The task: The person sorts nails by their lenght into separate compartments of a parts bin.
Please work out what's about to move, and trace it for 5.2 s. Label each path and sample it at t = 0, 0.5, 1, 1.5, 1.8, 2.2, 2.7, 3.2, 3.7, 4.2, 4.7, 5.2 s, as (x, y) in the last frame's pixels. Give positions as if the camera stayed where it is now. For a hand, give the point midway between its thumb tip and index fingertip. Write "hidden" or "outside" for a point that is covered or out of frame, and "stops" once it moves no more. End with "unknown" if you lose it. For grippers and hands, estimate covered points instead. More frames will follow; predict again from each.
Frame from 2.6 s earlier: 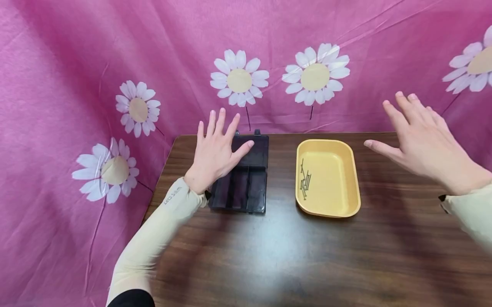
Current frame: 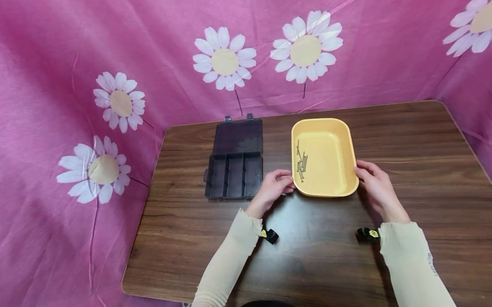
left hand: (298, 177) (298, 181) (295, 178) (292, 148) (301, 144) (307, 151) stops

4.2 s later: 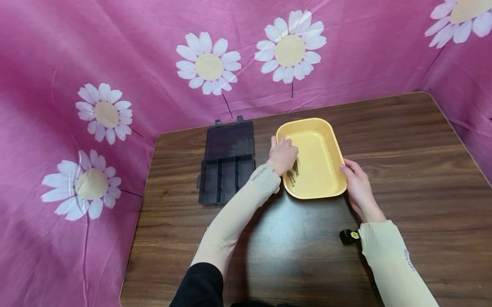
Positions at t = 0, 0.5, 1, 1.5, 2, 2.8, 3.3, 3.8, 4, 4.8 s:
metal nail: hidden hidden (295, 156) (285, 147) (253, 146) (214, 160) (213, 172) (218, 177) (220, 177) (222, 179)
left hand: (299, 156) (298, 156) (297, 155) (290, 147) (263, 148) (221, 165) (218, 176) (223, 180) stops

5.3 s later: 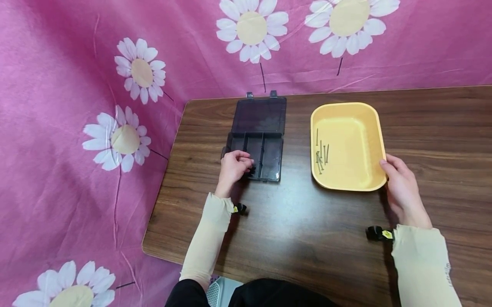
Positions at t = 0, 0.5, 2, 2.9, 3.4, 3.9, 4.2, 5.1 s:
left hand: (255, 159) (265, 151) (342, 153) (346, 150) (347, 152) unknown

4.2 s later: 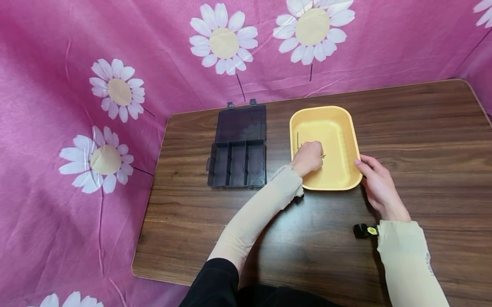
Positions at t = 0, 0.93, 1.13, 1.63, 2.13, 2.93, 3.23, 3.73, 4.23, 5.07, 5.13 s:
metal nail: (323, 157) (327, 157) (329, 158) (330, 155) (325, 158) (306, 172) (289, 176) (264, 180) (237, 178) (229, 174) (229, 174)
left hand: (323, 158) (332, 160) (335, 161) (338, 159) (335, 161) (316, 172) (298, 172) (271, 176) (240, 172) (232, 166) (232, 166)

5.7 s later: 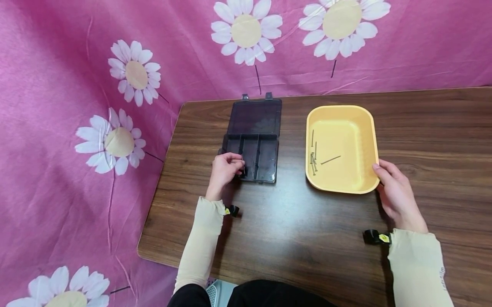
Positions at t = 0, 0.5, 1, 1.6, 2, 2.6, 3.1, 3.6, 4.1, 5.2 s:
left hand: (247, 160) (248, 161) (245, 159) (248, 155) (260, 148) (298, 141) (328, 148) (346, 154) (342, 159) (342, 163)
right hand: (380, 163) (380, 164) (381, 164) (381, 164) (380, 163) (380, 166) (386, 169) stops

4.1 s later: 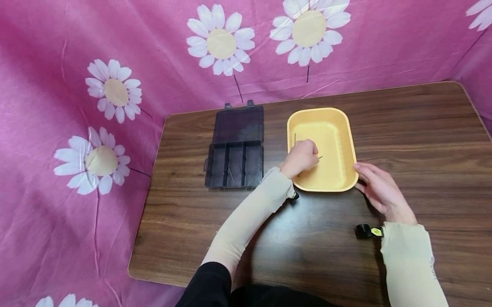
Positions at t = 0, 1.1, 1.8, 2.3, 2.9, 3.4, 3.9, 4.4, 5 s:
metal nail: (319, 158) (320, 160) (323, 159) (329, 158) (327, 156) (320, 156) (309, 162) (286, 165) (254, 161)
left hand: (321, 158) (321, 162) (324, 164) (332, 164) (332, 164) (328, 164) (314, 169) (293, 168) (261, 167)

